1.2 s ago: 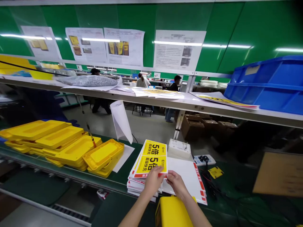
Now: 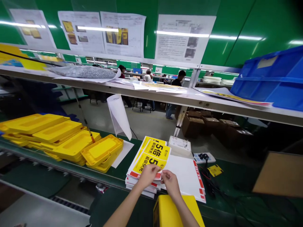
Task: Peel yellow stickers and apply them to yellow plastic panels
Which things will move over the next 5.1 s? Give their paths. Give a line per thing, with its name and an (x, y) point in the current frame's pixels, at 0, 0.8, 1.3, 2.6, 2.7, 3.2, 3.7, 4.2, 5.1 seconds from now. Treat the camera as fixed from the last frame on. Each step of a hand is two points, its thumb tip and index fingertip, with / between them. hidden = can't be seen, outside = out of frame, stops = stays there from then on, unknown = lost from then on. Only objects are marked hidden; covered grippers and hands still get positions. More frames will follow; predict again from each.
yellow printed sticker: (149, 165) (127, 159) outside outside outside outside outside outside outside
yellow printed sticker: (157, 149) (149, 147) (152, 148) stops
white backing sheet with red strip: (151, 160) (153, 163) (144, 160) stops
left hand: (157, 166)/(160, 170) (112, 155)/(112, 153) outside outside outside outside outside outside outside
right hand: (161, 172)/(160, 174) (170, 170)/(170, 173) outside/(152, 224) outside outside outside outside outside outside

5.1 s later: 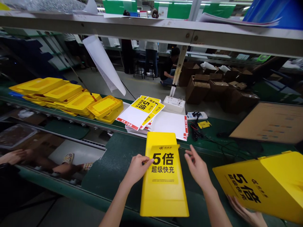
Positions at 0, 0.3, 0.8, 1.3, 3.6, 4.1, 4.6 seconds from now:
yellow plastic box housing: (164, 177) (164, 177) (164, 177) (164, 177) (147, 156) (148, 154) (132, 150)
yellow printed sticker: (163, 163) (163, 160) (163, 159) (161, 155) hidden hidden hidden
left hand: (153, 159)/(153, 163) (150, 154)/(152, 164) (149, 152)/(150, 155) (179, 171)/(181, 156) (119, 151)/(134, 154) (126, 150)/(126, 151) (124, 121)/(128, 121)
right hand: (185, 156)/(187, 146) (168, 146)/(162, 138) (165, 141)/(163, 137) (169, 140)/(164, 133) unknown

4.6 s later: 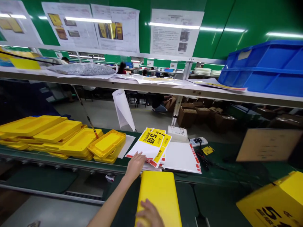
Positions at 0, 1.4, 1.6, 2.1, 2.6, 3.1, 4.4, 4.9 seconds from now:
yellow plastic box housing: (159, 199) outside stops
yellow printed sticker: (152, 137) (159, 166) (160, 168) (158, 171) (152, 171) (122, 185) (171, 206) (159, 212)
white backing sheet with red strip: (146, 146) (152, 204) (158, 207) (164, 206) (184, 181) (181, 158) (185, 159) (185, 159)
left hand: (144, 161)/(148, 161) (163, 175)/(165, 170) (165, 175)/(169, 173) (169, 178)/(168, 172) (139, 156)/(139, 158) (111, 168)/(112, 164) outside/(142, 206) (141, 226)/(139, 220)
right hand: (147, 205)/(145, 202) (164, 177)/(159, 173) (165, 179)/(161, 175) (171, 182)/(165, 178) (191, 166)/(187, 167) (179, 143)/(179, 142) (186, 225)/(182, 221) outside/(172, 226)

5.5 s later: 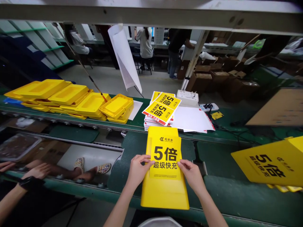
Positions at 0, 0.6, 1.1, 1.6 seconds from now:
right hand: (178, 163)/(177, 163) (178, 163)/(177, 163) (180, 167)/(177, 162) (164, 138)/(161, 128)

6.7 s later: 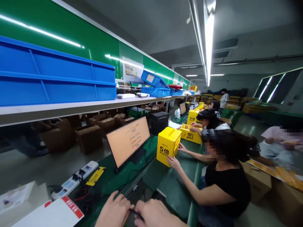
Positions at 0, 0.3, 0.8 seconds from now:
thin black tool: (134, 212) (106, 189) outside
left hand: (124, 210)/(129, 213) (103, 182)/(104, 187) outside
right hand: (137, 225)/(137, 218) (163, 170)/(162, 172) outside

